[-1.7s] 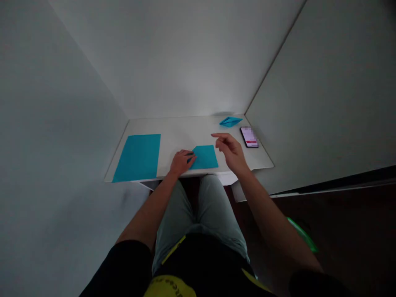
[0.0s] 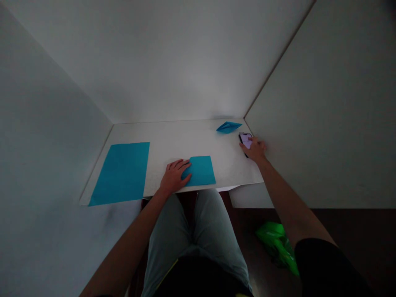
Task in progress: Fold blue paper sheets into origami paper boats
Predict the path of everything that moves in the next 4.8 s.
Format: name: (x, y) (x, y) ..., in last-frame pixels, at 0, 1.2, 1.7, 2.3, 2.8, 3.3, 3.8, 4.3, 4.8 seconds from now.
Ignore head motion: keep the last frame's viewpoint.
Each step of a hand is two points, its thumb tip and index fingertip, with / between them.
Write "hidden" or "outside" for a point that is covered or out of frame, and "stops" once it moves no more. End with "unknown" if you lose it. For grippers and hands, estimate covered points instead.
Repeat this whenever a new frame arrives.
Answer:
blue paper sheet: (199, 171) (194, 147) (190, 140) (192, 137) (192, 135) stops
left hand: (189, 174)/(191, 164) (191, 145)/(185, 139) (184, 133)/(182, 130) (187, 138)/(186, 131) (187, 139)/(186, 131) (188, 147)/(187, 133) (183, 139)/(184, 136) (180, 135)/(179, 134) (181, 133)/(177, 134)
right hand: (240, 144)/(249, 140) (195, 141)/(199, 133) (202, 128)/(197, 133) (199, 133)/(197, 130) (197, 136)/(197, 131) (202, 130)/(202, 128) (200, 143)/(198, 133) (201, 137)/(199, 133) (204, 129)/(203, 129)

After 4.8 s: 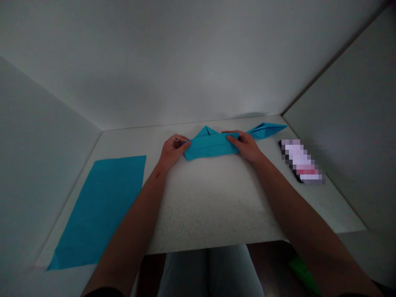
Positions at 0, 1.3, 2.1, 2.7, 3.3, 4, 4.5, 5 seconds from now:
blue paper sheet: (210, 144) (208, 137) (207, 138) (207, 140) (207, 141) (204, 139) (206, 138) (209, 144)
left hand: (191, 143)/(185, 143) (192, 143)/(190, 144) (190, 141)/(185, 132) (192, 141)/(181, 139) (188, 139)/(185, 136) (184, 137)/(176, 128) (187, 139)/(181, 131) (187, 141)/(188, 135)
right hand: (226, 136)/(223, 134) (242, 126)/(223, 135) (225, 143)/(221, 139) (223, 139)/(221, 135) (225, 138)/(225, 137) (229, 146)/(222, 134) (225, 141)/(225, 138) (229, 138)/(229, 136)

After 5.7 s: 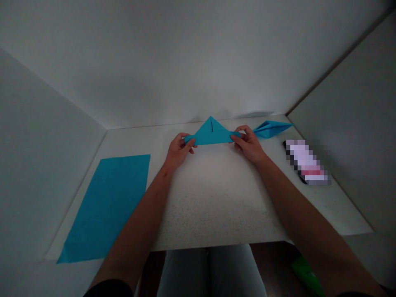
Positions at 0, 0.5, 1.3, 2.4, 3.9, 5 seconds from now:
blue paper sheet: (212, 134) (211, 134) (210, 134) (222, 145) (208, 141) (209, 144)
left hand: (196, 139)/(191, 139) (199, 146)/(195, 140) (193, 142)/(193, 138) (211, 167)/(213, 143) (200, 148)/(198, 137) (203, 146)/(200, 140)
right hand: (230, 137)/(236, 134) (228, 140)/(228, 132) (226, 141)/(226, 131) (218, 146)/(219, 132) (218, 150)/(217, 136) (219, 144)/(219, 140)

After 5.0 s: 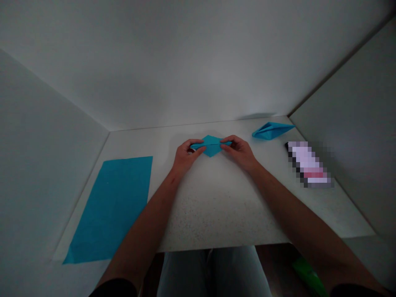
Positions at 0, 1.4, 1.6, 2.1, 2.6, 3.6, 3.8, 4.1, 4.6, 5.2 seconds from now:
blue paper sheet: (211, 146) (211, 145) (211, 144) (212, 149) (210, 156) (210, 152) (212, 152) stops
left hand: (205, 148)/(202, 142) (205, 146)/(206, 143) (208, 150)/(205, 145) (213, 159)/(208, 153) (216, 166)/(206, 154) (214, 159)/(205, 154) (213, 159)/(205, 153) (213, 158)/(204, 153) (212, 157)/(204, 152) (208, 152)/(203, 145)
right hand: (221, 147)/(221, 142) (214, 155)/(208, 146) (216, 152)/(216, 151) (213, 154)/(215, 153) (212, 160)/(212, 152) (213, 156)/(214, 144) (214, 155)/(214, 145) (214, 155)/(213, 145) (214, 156)/(214, 144) (215, 152)/(215, 143)

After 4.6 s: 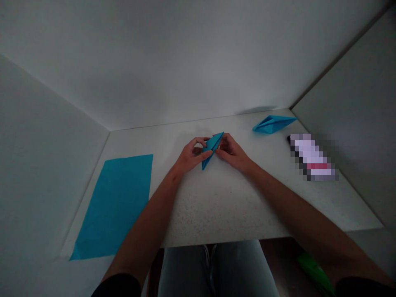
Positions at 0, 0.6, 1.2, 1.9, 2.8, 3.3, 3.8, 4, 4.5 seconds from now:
blue paper sheet: (212, 147) (212, 145) (207, 141) (209, 143) (210, 143) (207, 139) (212, 138) (215, 137) (258, 133)
left hand: (212, 152)/(204, 148) (208, 148)/(203, 141) (205, 148)/(204, 140) (203, 139)/(202, 141) (207, 143)/(202, 146) (185, 132)/(187, 141) (197, 136)/(201, 138) (196, 138)/(201, 136) (197, 137)/(199, 139)
right hand: (214, 151)/(214, 140) (215, 148)/(215, 138) (220, 139)/(215, 142) (217, 142)/(219, 143) (217, 145)/(224, 140) (232, 130)/(223, 140) (220, 142)/(220, 138) (226, 141)/(224, 140) (270, 134)/(267, 131)

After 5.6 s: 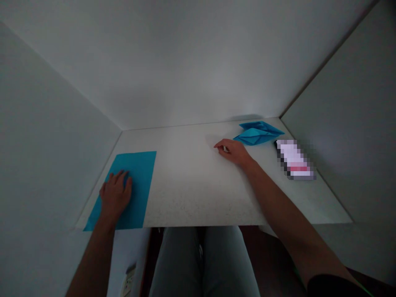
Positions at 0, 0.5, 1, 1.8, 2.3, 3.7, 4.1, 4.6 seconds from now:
blue paper sheet: (126, 188) (207, 171) (204, 152) (201, 154) (198, 148) (199, 145) (198, 147) (194, 145)
left hand: (131, 176)/(130, 169) (191, 167)/(187, 150) (195, 160)/(191, 140) (188, 144)/(188, 147) (184, 142)/(184, 141) (197, 162)/(194, 140) (194, 153)/(195, 143) (185, 144)/(187, 142)
right hand: (220, 150)/(214, 149) (216, 153)/(215, 147) (215, 154)/(213, 142) (219, 144)/(222, 143) (216, 145)/(219, 139) (210, 151)/(210, 137) (210, 158)/(208, 141) (212, 146)/(209, 145)

